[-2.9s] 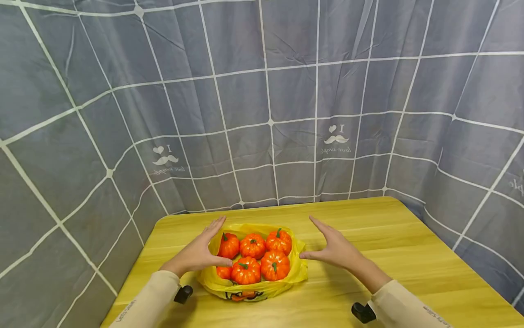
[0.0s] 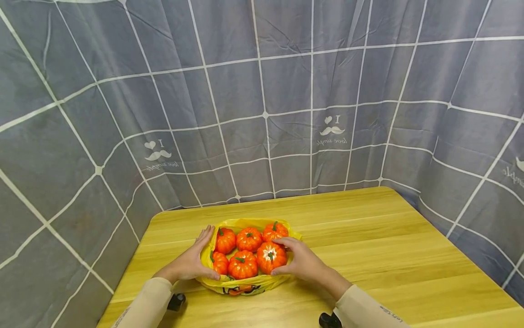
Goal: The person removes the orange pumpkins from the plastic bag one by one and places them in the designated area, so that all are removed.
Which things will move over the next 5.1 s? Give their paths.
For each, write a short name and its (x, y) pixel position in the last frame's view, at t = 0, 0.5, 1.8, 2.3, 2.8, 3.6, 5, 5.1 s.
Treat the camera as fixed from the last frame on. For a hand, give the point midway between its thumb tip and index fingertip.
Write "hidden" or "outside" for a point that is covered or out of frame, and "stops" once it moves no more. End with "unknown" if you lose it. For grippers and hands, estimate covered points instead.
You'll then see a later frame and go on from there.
small orange pumpkin: (271, 258) (277, 245) (350, 224) (366, 225) stops
right hand: (269, 258) (276, 245) (350, 222) (367, 223) (368, 224) (368, 217) (307, 208) (301, 212)

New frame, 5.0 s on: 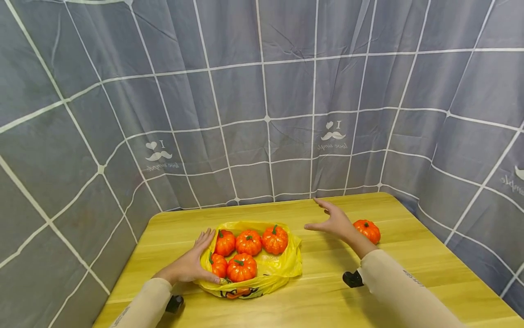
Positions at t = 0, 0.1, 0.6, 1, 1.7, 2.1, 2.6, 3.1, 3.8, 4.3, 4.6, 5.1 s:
small orange pumpkin: (275, 241) (275, 241) (275, 241) (275, 241) (275, 241) (274, 240) (284, 231) (300, 226) (325, 230) (336, 233) stops
right hand: (307, 212) (301, 216) (280, 230) (274, 234) (271, 240) (272, 239) (282, 230) (298, 226) (323, 229) (334, 233) (336, 233) (334, 224)

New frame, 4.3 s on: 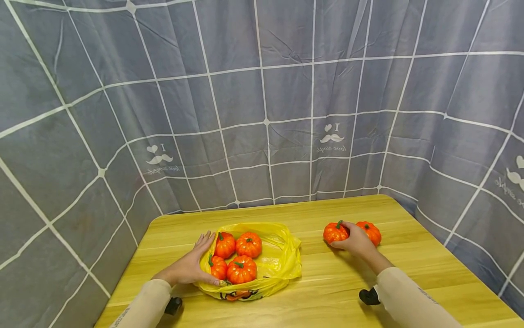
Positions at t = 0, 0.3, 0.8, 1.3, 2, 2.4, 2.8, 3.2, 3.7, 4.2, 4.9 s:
right hand: (334, 235) (336, 235) (333, 226) (329, 220) (301, 229) (286, 237) (272, 246) (255, 254) (244, 266) (240, 270) (240, 270)

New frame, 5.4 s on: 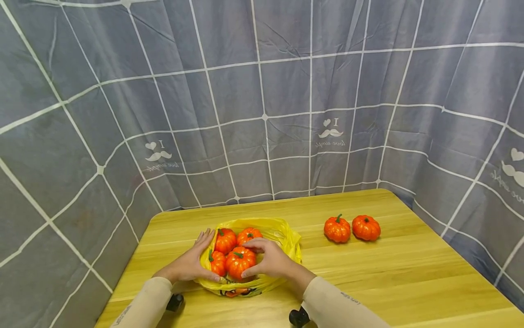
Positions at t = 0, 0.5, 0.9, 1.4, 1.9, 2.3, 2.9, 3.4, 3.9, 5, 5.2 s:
small orange pumpkin: (241, 262) (257, 240) (278, 225) (299, 223) (311, 229) (315, 230) stops
right hand: (238, 261) (255, 239) (278, 224) (299, 221) (309, 226) (312, 230) (311, 225) (289, 223) (272, 229) (248, 240) (247, 240)

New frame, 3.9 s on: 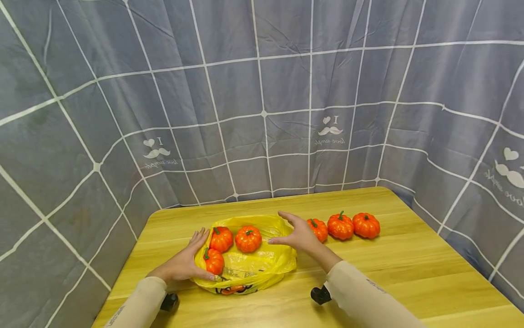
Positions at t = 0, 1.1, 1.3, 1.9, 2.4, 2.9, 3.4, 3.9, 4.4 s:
small orange pumpkin: (248, 239) (248, 238) (248, 238) (247, 243) (247, 245) (248, 242) (253, 234) (271, 230) (300, 235)
right hand: (271, 227) (247, 238) (246, 238) (245, 243) (245, 246) (246, 244) (251, 236) (269, 231) (299, 237)

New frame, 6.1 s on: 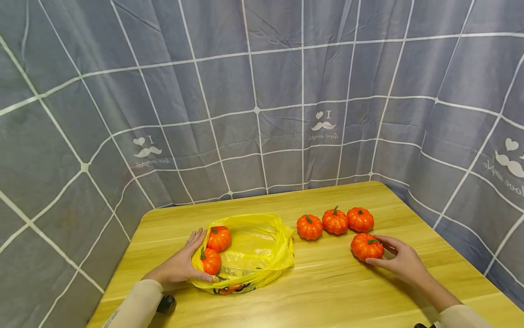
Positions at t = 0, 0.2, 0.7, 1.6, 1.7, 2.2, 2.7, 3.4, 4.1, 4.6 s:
right hand: (367, 248) (367, 248) (369, 238) (315, 229) (308, 230) (290, 236) (260, 242) (238, 248) (215, 259) (211, 261)

